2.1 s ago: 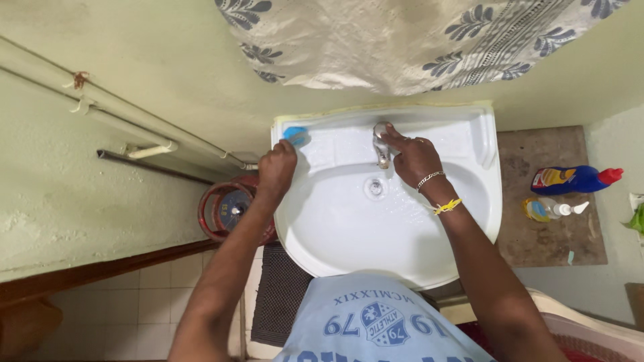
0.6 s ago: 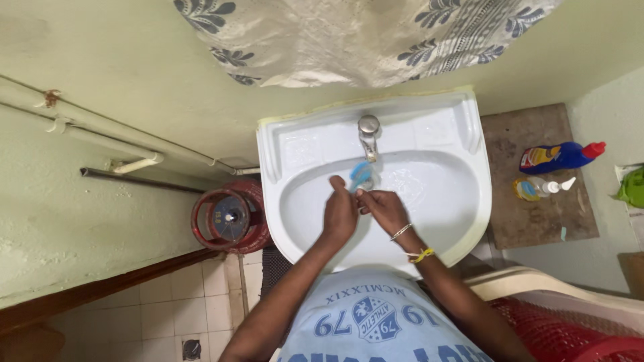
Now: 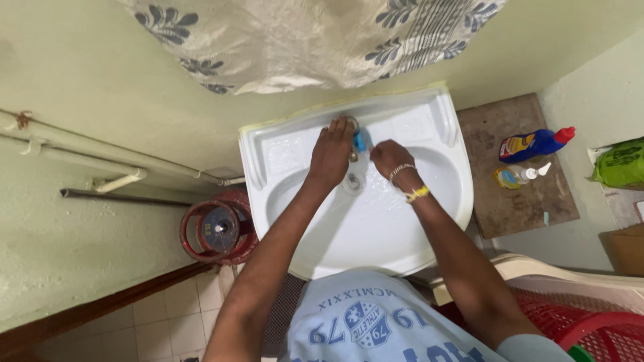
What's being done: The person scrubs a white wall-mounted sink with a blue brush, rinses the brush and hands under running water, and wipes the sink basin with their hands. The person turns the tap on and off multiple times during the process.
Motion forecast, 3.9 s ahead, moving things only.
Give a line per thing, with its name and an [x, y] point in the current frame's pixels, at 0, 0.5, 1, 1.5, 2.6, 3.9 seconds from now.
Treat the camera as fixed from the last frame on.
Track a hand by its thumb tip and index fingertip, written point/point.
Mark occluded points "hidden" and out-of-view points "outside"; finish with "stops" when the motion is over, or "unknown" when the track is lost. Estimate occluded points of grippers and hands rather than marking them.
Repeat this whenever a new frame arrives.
blue scrub brush: [360, 142] [388, 104] [368, 140] [421, 123] [398, 153] [344, 187]
left hand: [342, 148]/[348, 122] [342, 144]/[348, 118] [340, 145]/[347, 120] [340, 143]/[347, 123] [340, 139]/[352, 125] [352, 192]/[351, 192]
right hand: [375, 151]/[378, 159] [415, 117]/[411, 104] [394, 152]/[393, 150] [426, 142]/[426, 144] [389, 175]/[393, 174] [354, 203]/[353, 212]

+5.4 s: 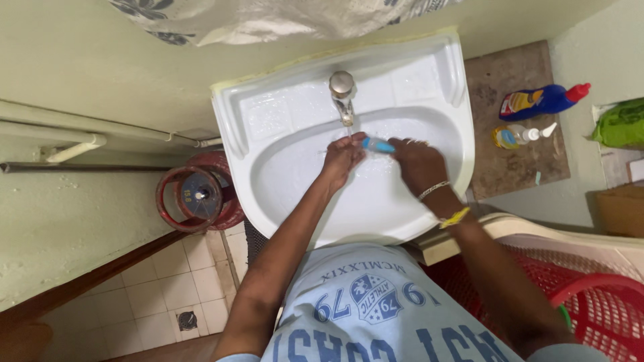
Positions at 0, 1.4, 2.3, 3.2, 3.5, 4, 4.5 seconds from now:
blue scrub brush: [378, 146] [527, 152] [534, 173] stops
left hand: [356, 144]/[364, 137] [363, 132]/[371, 130] [335, 141]/[347, 137] [332, 121]/[339, 109] [329, 122]/[334, 113] [342, 140]/[350, 135] [327, 131]/[338, 124]
right hand: [394, 153]/[388, 141] [519, 160]/[526, 164] [368, 134]/[359, 133] [376, 103]/[367, 94] [378, 105]/[370, 97] [363, 134]/[357, 137] [377, 67]/[367, 67]

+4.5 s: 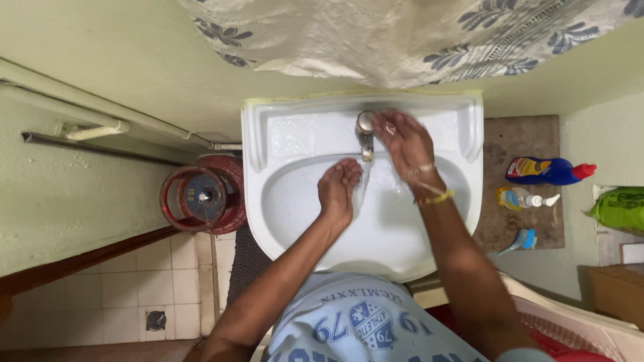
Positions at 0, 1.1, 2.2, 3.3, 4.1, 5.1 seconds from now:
left hand: [340, 167]/[351, 162] [366, 171]/[377, 170] [359, 175]/[373, 176] [352, 179]/[366, 181] [363, 175]/[377, 177] [352, 184]/[364, 186]
right hand: [400, 120]/[390, 117] [409, 134]/[400, 134] [441, 114]/[434, 119] [432, 115]/[418, 112] [422, 134]/[413, 139] [411, 211]/[413, 186]

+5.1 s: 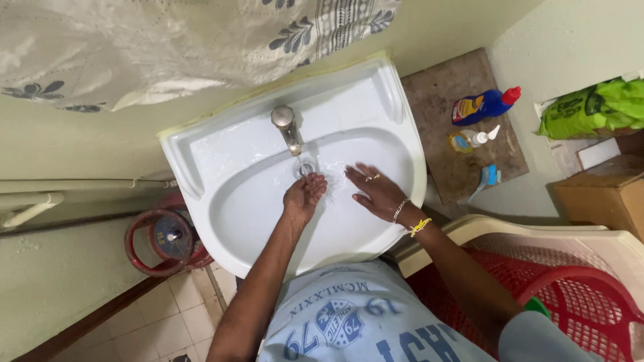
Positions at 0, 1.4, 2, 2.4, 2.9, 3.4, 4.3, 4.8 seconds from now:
left hand: [303, 179]/[315, 178] [245, 203]/[260, 199] [253, 256]/[220, 248] [267, 220]/[254, 199] [311, 166]/[318, 163] [221, 179]/[191, 162] [290, 195]/[275, 158] [294, 168]/[284, 135]
right hand: [359, 190]/[353, 165] [300, 188]/[294, 194] [322, 192]/[316, 173] [314, 178]/[307, 182] [323, 169]/[314, 173] [298, 144]/[294, 145] [341, 192]/[329, 190] [337, 180]/[327, 178]

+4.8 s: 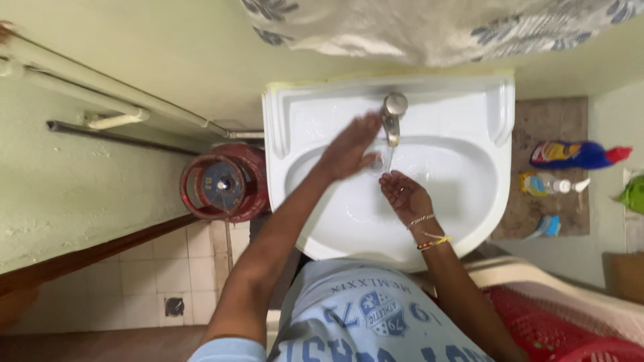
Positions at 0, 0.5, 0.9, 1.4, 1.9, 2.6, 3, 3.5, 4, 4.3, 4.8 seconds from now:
left hand: [376, 156]/[379, 120] [370, 141]/[386, 147] [326, 144]/[322, 124] [288, 146]/[257, 114] [288, 148]/[252, 116] [353, 189]/[335, 155] [351, 158]/[363, 159] [359, 164]/[359, 149] [388, 168]/[386, 136] [351, 136]/[350, 115] [360, 166]/[368, 165]
right hand: [403, 181]/[394, 176] [393, 150]/[385, 149] [354, 117]/[345, 102] [304, 109]/[288, 104] [309, 141]/[303, 150] [370, 177]/[365, 177] [384, 157]/[380, 161] [433, 145]/[439, 127] [415, 166]/[405, 135] [482, 116]/[474, 105] [395, 164]/[392, 167]

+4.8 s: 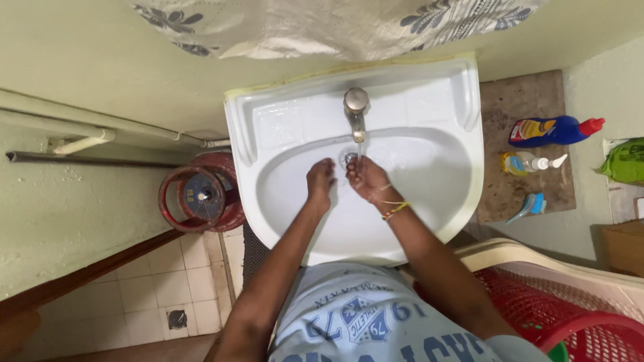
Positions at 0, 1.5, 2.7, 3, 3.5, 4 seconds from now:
left hand: [325, 162]/[333, 160] [349, 149]/[358, 150] [324, 130]/[327, 108] [305, 140]/[301, 119] [318, 173]/[315, 136] [335, 141]/[335, 103]
right hand: [358, 156]/[355, 160] [363, 150]/[358, 149] [409, 91]/[397, 87] [415, 112]/[408, 98] [389, 157]/[368, 127] [375, 122]/[366, 86]

